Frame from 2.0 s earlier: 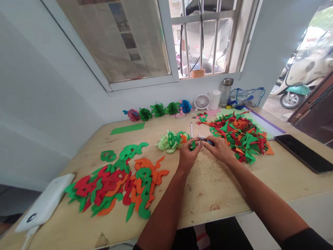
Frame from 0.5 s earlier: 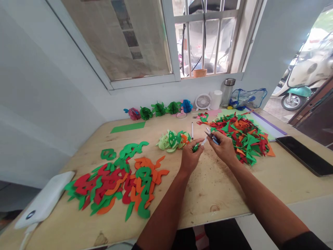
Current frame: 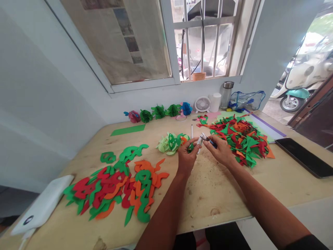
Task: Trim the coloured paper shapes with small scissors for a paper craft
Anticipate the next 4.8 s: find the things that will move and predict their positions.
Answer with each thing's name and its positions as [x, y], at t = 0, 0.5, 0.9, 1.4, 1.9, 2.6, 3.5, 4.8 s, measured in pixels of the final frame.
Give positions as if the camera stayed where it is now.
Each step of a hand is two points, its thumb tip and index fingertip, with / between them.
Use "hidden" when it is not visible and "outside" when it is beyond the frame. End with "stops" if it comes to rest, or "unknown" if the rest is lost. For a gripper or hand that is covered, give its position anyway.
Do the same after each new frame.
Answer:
right hand: [204, 143]/[206, 143] [204, 143]/[205, 146] [204, 144]/[206, 147] [204, 143]/[207, 147] [211, 136]/[207, 146] [205, 142]/[210, 148] stops

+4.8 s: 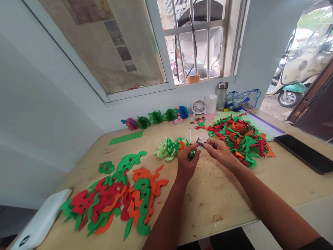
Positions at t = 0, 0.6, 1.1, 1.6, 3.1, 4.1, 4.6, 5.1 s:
right hand: [203, 145]/[207, 150] [202, 146]/[207, 152] [202, 147]/[208, 152] [202, 147]/[208, 151] [202, 147]/[207, 152] [201, 147]/[207, 152] [202, 147]/[206, 149] [204, 143]/[209, 143]

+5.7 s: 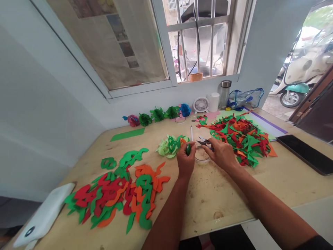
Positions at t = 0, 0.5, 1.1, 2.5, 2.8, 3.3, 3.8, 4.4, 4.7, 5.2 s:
small blue-handled scissors: [206, 143] [203, 148] [203, 148] [203, 154] [211, 160] stops
green paper cutout: [188, 149] [192, 150] [193, 150] [191, 151] [193, 150] [193, 153] [197, 156] [202, 159] [202, 157] [205, 159]
left hand: [195, 146]/[196, 144] [197, 148]/[198, 144] [197, 149]/[199, 146] [198, 146]/[196, 149] [202, 147]/[199, 150] [200, 147]/[200, 145] [202, 150]/[200, 141] [205, 150]/[202, 143] [203, 148]/[201, 148] [202, 148]/[201, 148]
right hand: [203, 146]/[208, 145] [201, 150]/[207, 150] [201, 151]/[206, 151] [204, 150]/[206, 152] [203, 145]/[205, 151] [204, 145]/[206, 149] [203, 146]/[204, 149] stops

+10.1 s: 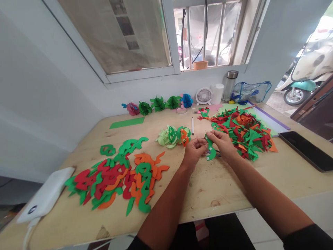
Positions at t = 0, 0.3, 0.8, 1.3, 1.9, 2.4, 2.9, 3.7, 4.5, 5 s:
small blue-handled scissors: [215, 152] [215, 152] [215, 152] [215, 152] [215, 152] [202, 148] [204, 146] [206, 152] stops
green paper cutout: [211, 149] [210, 148] [210, 146] [208, 143] [194, 138] [189, 138] [188, 138] [191, 133] stops
left hand: [212, 145]/[207, 144] [211, 145]/[207, 143] [216, 153]/[208, 136] [210, 149]/[209, 135] [197, 139]/[194, 134] [192, 139]/[188, 135] [191, 139]/[187, 135] [196, 138]/[191, 135] stops
right hand: [207, 134]/[208, 139] [207, 135]/[208, 139] [210, 133]/[210, 137] [211, 131]/[213, 136] [211, 132]/[209, 135] [205, 146]/[204, 145] [207, 146]/[204, 144] [204, 145]/[202, 144] [205, 142]/[202, 141] [205, 143]/[203, 143]

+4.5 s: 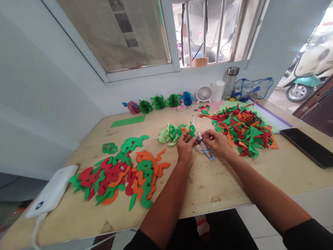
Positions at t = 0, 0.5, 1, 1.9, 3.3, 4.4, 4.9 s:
green paper cutout: [191, 131] [192, 130] [191, 131] [191, 132] [194, 138] [198, 135] [201, 135]
left hand: [197, 136]/[190, 132] [197, 136]/[190, 131] [197, 137]/[190, 131] [197, 137]/[190, 131] [193, 140]/[194, 139] [200, 137]/[199, 134] [206, 139]/[203, 135]
right hand: [205, 139]/[202, 139] [205, 140]/[203, 140] [203, 140]/[204, 141] [206, 134]/[207, 135] [204, 137]/[206, 138] [204, 136]/[201, 135] [207, 133]/[205, 136]

